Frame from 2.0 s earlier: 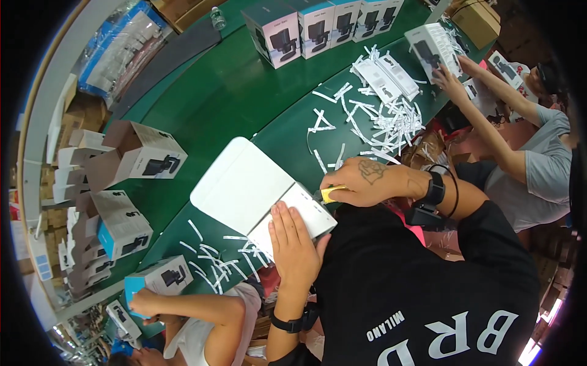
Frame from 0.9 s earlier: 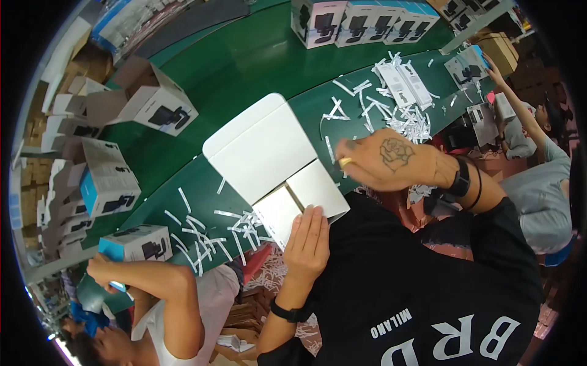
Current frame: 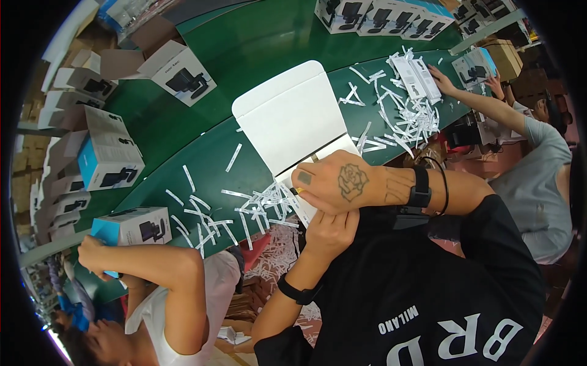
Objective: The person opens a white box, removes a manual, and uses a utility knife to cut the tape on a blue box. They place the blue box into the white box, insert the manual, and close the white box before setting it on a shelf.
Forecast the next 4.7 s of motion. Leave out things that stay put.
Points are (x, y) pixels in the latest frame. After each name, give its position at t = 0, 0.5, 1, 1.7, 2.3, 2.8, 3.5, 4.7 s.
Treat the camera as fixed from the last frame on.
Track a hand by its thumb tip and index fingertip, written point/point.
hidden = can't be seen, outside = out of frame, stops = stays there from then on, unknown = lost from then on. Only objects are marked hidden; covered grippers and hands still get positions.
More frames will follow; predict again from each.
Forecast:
yellow utility knife: (299, 190) (353, 225) (366, 159) (388, 159) (384, 188) (375, 219) (338, 178) (350, 144)
white product box with blue lid: (316, 178) (320, 183) (321, 187) (316, 182) (304, 189) (302, 185) (295, 180) (294, 181)
left hand: (349, 212)/(351, 202) (347, 215)/(350, 202) (346, 223)/(347, 209) (337, 208)/(333, 193) (330, 214)/(329, 194) (328, 207)/(327, 189) (326, 196)/(322, 180) (324, 202)/(321, 187)
right hand: (308, 197)/(302, 182) (340, 244)/(340, 231) (357, 171)/(350, 139) (367, 179)/(362, 164) (383, 198)/(381, 187) (355, 193)/(352, 211) (338, 189)/(345, 187) (342, 186)/(310, 123)

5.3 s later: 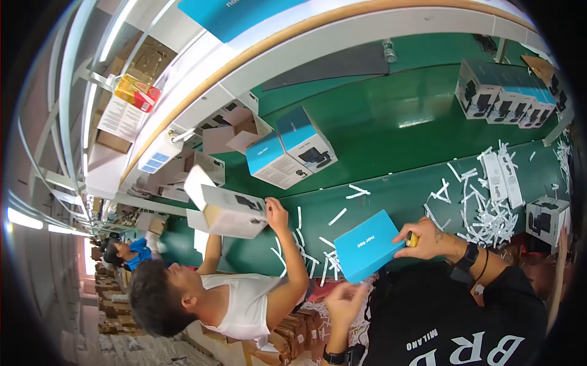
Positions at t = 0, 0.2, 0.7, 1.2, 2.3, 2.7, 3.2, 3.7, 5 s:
yellow utility knife: (412, 240) (410, 245) (438, 270) (387, 246) (413, 273) (416, 257) (415, 261) (418, 253) (460, 246)
white product box with blue lid: (370, 246) (368, 247) (370, 242) (366, 248) (372, 250) (370, 248) (371, 243) (371, 241) (416, 121)
left hand: (367, 287)/(356, 278) (371, 270)/(346, 253) (375, 267)/(358, 252) (369, 272)/(353, 250) (363, 279)/(360, 256) (362, 279)/(355, 255) (363, 275)/(357, 255) (366, 278)/(363, 257) (421, 135)/(400, 104)
right hand: (398, 259)/(398, 242) (394, 264)/(396, 248) (433, 261)/(424, 265) (388, 261)/(379, 240) (412, 270)/(399, 260) (404, 263)/(404, 247) (404, 259)/(402, 248) (411, 254)/(403, 247) (454, 249)/(450, 241)

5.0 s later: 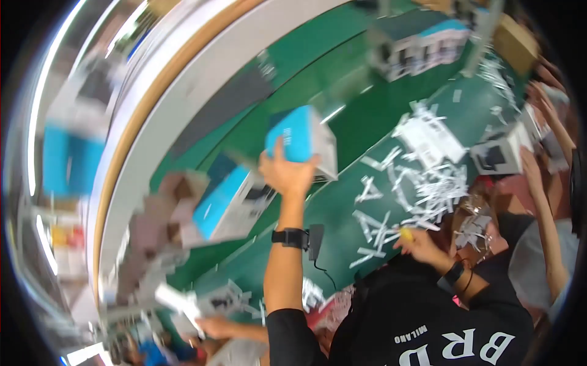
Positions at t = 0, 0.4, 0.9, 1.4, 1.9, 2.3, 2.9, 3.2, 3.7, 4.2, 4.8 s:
yellow utility knife: (406, 235) (451, 235) (396, 182) hidden hidden hidden (411, 205) (409, 152) (410, 162) (436, 168) (316, 289)
white product box with blue lid: (303, 145) (354, 67) (379, 60) stops
white product box with blue lid: (182, 206) (182, 206) hidden hidden hidden hidden hidden (219, 200) (310, 224) (327, 248) (327, 248)
white product box with blue lid: (242, 186) (242, 186) (242, 186) (253, 210) hidden hidden hidden hidden (361, 69) stops
white product box with blue lid: (225, 212) (225, 212) (225, 212) (242, 222) (298, 180) (324, 139) (335, 101) (340, 82) stops
white folded paper manual: hidden hidden hidden hidden hidden hidden hidden hidden (412, 146) (401, 158) (286, 281)
left hand: (311, 159)/(277, 140) (365, 60)/(337, 54) (301, 196)/(281, 190) (227, 228)/(231, 218) (262, 181)/(261, 172) (302, 146)/(290, 143) (304, 141)/(294, 134) (200, 197)/(199, 195) (304, 270)/(304, 266) (311, 288)/(277, 275) (295, 303)/(263, 287)
right hand: (400, 241)/(394, 234) (444, 236)/(440, 235) (390, 193)/(388, 183) (283, 139)/(282, 141) (320, 114)/(315, 117) (336, 94)/(338, 92) (407, 212)/(409, 198) (402, 166)/(415, 144) (411, 172)/(415, 165) (413, 169)/(414, 176) (310, 292)/(316, 289)

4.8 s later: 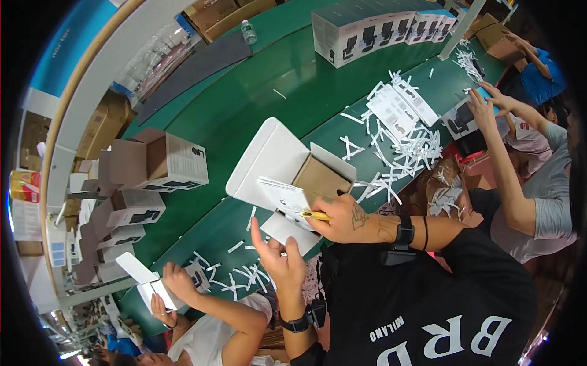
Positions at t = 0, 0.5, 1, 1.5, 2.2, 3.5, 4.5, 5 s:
yellow utility knife: (316, 216) (331, 210) (313, 236) (291, 234) (359, 170) (329, 189) (340, 178) (278, 230)
white product box with blue lid: (316, 188) (316, 188) (316, 188) (316, 188) (316, 188) (291, 228) (292, 229) (319, 208)
white folded paper manual: (286, 201) (296, 181) (278, 222) (249, 218) (272, 242) (272, 242) (272, 242) hidden
left hand: (290, 239)/(253, 220) (305, 245)/(285, 220) (297, 249)/(262, 231) (296, 253)/(256, 239) (265, 256)/(227, 240) (270, 261)/(262, 263) (274, 258)/(266, 258) (298, 256)/(285, 253)
right hand: (310, 220)/(317, 215) (314, 214)/(326, 205) (306, 242)/(312, 225) (290, 243)/(290, 228) (344, 182)/(343, 163) (316, 221)/(317, 186) (324, 203)/(324, 167) (280, 231)/(275, 221)

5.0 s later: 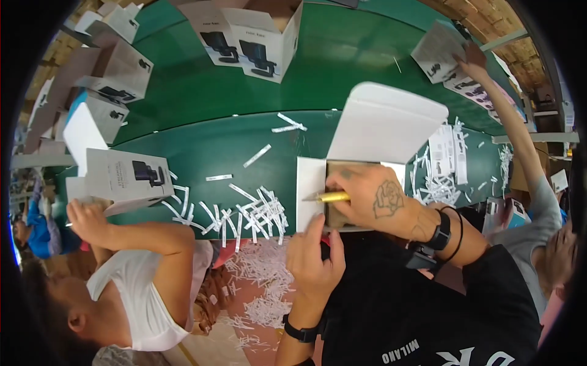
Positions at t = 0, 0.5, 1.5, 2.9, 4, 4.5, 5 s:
yellow utility knife: (331, 197) (399, 195) (394, 198) (322, 202) (445, 162) (406, 234) (422, 231)
white product box with blue lid: (353, 192) (356, 195) (337, 197) (329, 198) (340, 195) (356, 208) (342, 211)
left hand: (331, 236)/(318, 225) (385, 233)/(382, 194) (351, 229)/(356, 196) (359, 228)/(352, 219) (363, 229)/(359, 218) (337, 243)/(337, 225) (341, 249)/(336, 229)
right hand: (332, 198)/(334, 184) (380, 202)/(392, 180) (395, 202)/(392, 195) (327, 207)/(330, 195) (422, 176)/(436, 141) (390, 260)/(392, 227) (405, 244)/(413, 220)

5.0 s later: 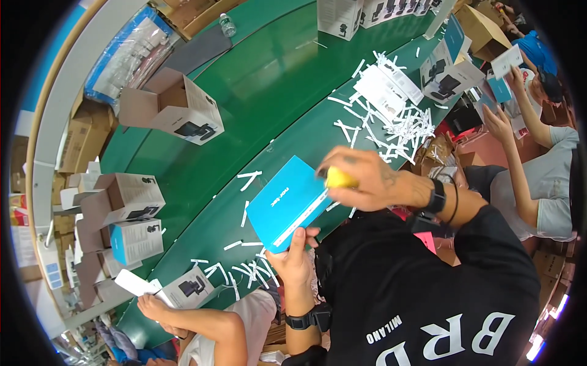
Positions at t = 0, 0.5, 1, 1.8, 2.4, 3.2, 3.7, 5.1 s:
yellow utility knife: (339, 179) (333, 196) (323, 205) (362, 238) (312, 212) (313, 219) (323, 230) (385, 115)
white product box with blue lid: (289, 205) (291, 204) (282, 212) (276, 218) (269, 225) (260, 216) (266, 225) (282, 37)
white tape backing strip: (301, 219) (302, 210) (290, 215) (369, 278) hidden hidden hidden hidden
left hand: (302, 228)/(295, 218) (302, 223)/(297, 213) (291, 228)/(289, 219) (291, 238)/(277, 227) (293, 253)/(275, 248) (270, 250)/(244, 235) (271, 264)/(245, 247) (290, 40)/(259, 23)
right hand: (331, 197)/(326, 178) (337, 200)/(343, 207) (325, 210)/(335, 214) (354, 263)/(347, 247) (310, 227)/(298, 207) (303, 226)/(290, 212) (316, 233)/(300, 224) (378, 122)/(391, 105)

